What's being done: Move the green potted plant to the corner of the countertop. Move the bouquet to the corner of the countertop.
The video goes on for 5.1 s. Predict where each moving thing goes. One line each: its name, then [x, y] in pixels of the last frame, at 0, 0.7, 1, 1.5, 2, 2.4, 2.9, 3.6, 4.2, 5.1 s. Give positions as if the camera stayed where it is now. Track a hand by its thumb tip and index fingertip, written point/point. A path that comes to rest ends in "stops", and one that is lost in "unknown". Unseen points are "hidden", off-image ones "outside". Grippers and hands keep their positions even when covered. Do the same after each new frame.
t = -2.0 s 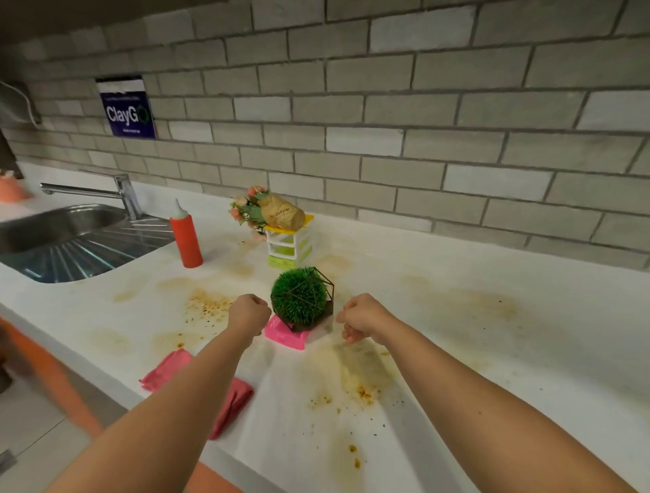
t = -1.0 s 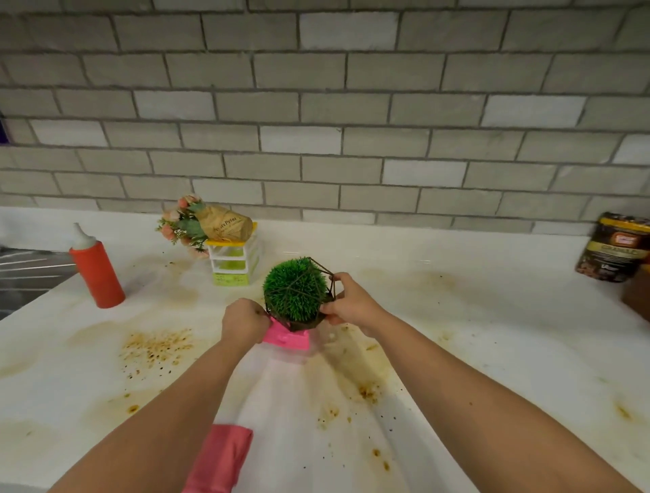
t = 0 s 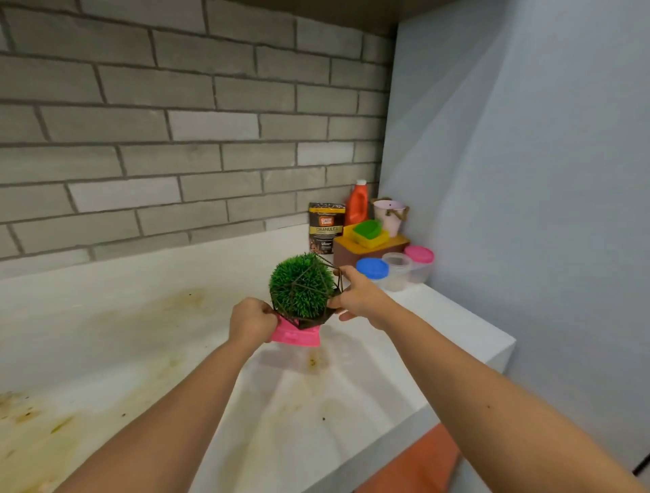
green potted plant in wire frame on pink base: [304, 293] [397, 250] [407, 237] [401, 239] [399, 241] [401, 238] stops
left hand: [268, 324]/[277, 327] [365, 264]/[370, 268] [378, 244]/[383, 249] [375, 246]/[381, 247] [372, 245]/[373, 242] [371, 239]/[376, 237] [354, 235]/[355, 233] [291, 264]/[287, 266] [6, 386]/[9, 383] outside
right hand: [328, 304]/[330, 275] [416, 259]/[426, 243] [418, 243]/[433, 230] [411, 243]/[425, 233] [409, 246]/[431, 229] [411, 240]/[436, 216] [400, 222]/[416, 203] [319, 272]/[321, 252] [57, 369]/[72, 335] outside

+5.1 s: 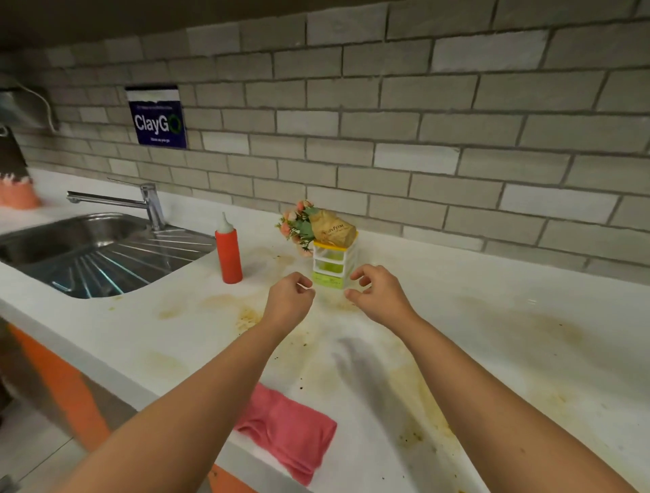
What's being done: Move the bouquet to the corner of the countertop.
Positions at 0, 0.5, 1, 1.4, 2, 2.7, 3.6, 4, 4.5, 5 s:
peach flower bouquet in brown wrap: [319, 227] [319, 227] [314, 224] [317, 223] [354, 190] outside hidden hidden outside outside
left hand: [309, 288]/[311, 287] [309, 270]/[311, 270] [310, 257]/[317, 256] [313, 248]/[318, 248] [345, 206]/[361, 212] outside outside outside outside outside
right hand: [345, 288]/[351, 277] [344, 251]/[349, 243] [324, 239]/[345, 211] [328, 238]/[346, 224] [364, 218]/[380, 216] outside unknown

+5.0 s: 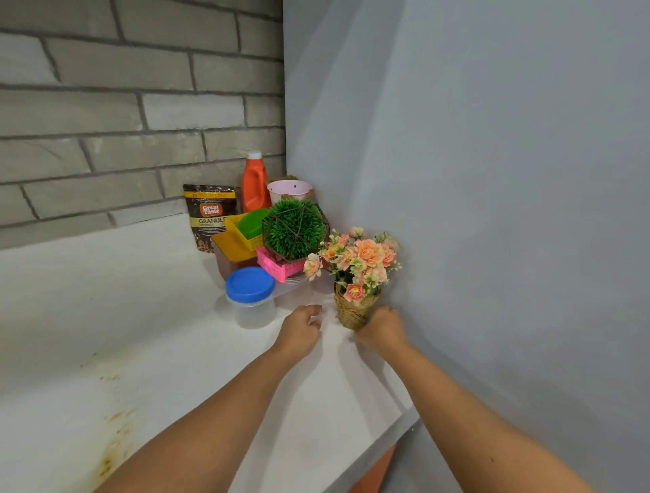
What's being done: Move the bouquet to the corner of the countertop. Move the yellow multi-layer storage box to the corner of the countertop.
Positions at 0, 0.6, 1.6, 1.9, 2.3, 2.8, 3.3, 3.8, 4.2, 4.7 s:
yellow-topped multi-layer storage box: outside outside outside outside outside hidden outside outside outside [187, 413]
left hand: [317, 318]/[320, 306] [96, 376]/[116, 362] unknown
right hand: [359, 335]/[374, 317] [153, 388]/[172, 366] unknown

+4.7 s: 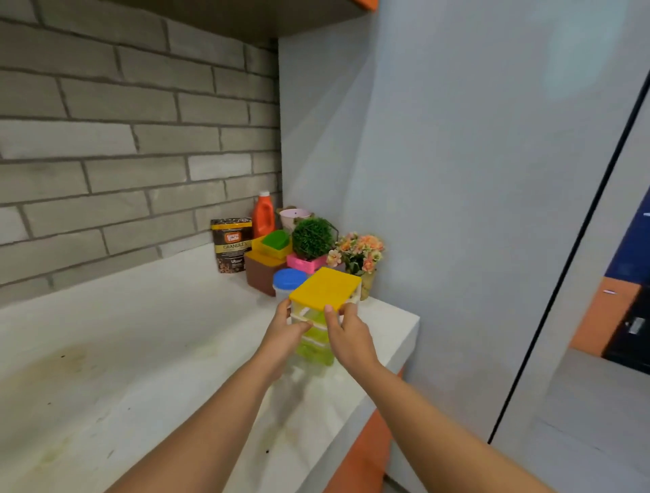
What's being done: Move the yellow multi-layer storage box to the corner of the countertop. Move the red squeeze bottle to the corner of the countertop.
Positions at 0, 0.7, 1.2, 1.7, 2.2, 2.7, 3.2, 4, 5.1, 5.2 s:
yellow-topped multi-layer storage box: [324, 313] [394, 302] [393, 294] stops
left hand: [309, 318]/[300, 296] [387, 304]/[379, 283] [386, 295]/[375, 276] [357, 296]/[350, 286] [211, 330]/[219, 327] outside unknown
right hand: [328, 304]/[334, 315] [404, 288]/[410, 300] [397, 282]/[400, 294] [389, 268]/[397, 288] [230, 310]/[240, 336] outside unknown

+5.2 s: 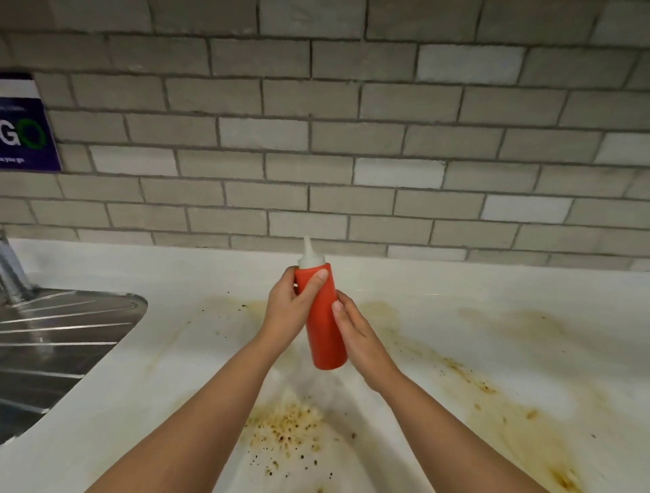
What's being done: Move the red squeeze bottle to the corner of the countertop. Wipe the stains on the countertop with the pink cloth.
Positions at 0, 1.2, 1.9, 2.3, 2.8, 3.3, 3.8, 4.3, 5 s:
red squeeze bottle: [322, 314] outside outside outside outside outside outside outside hidden
left hand: [322, 270]/[317, 274] outside outside outside outside outside outside outside outside
right hand: [333, 300]/[321, 287] outside outside outside outside outside outside outside outside

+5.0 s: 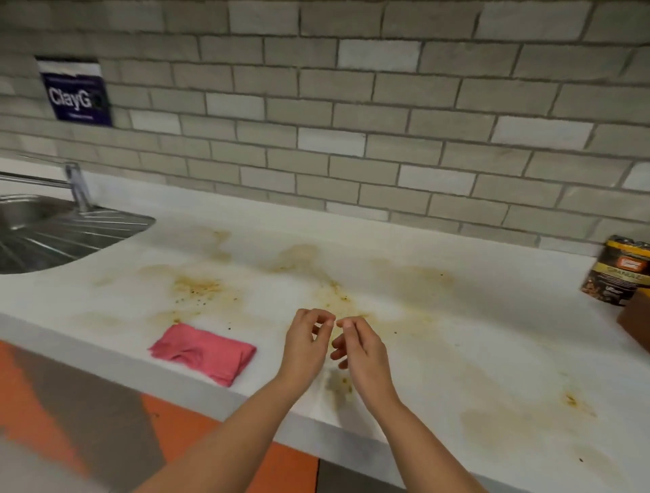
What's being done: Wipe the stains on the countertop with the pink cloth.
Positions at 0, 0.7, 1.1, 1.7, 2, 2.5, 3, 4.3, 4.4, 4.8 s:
pink cloth: [203, 352] [157, 348] [132, 337] [96, 324] [106, 304] [98, 290] [88, 277] [13, 281] [44, 275] outside
left hand: [330, 319]/[336, 319] [102, 347]/[116, 340] [87, 332]/[99, 325] [43, 300]/[55, 295] [56, 285]/[60, 274] [55, 284]/[60, 269] [20, 270]/[35, 259] outside outside outside
right hand: [346, 323]/[331, 328] [139, 363]/[162, 333] [109, 358]/[122, 336] [70, 347]/[85, 318] [94, 307]/[115, 288] [100, 292]/[111, 276] [84, 278]/[100, 266] [6, 292]/[6, 281] [46, 282]/[49, 272] outside

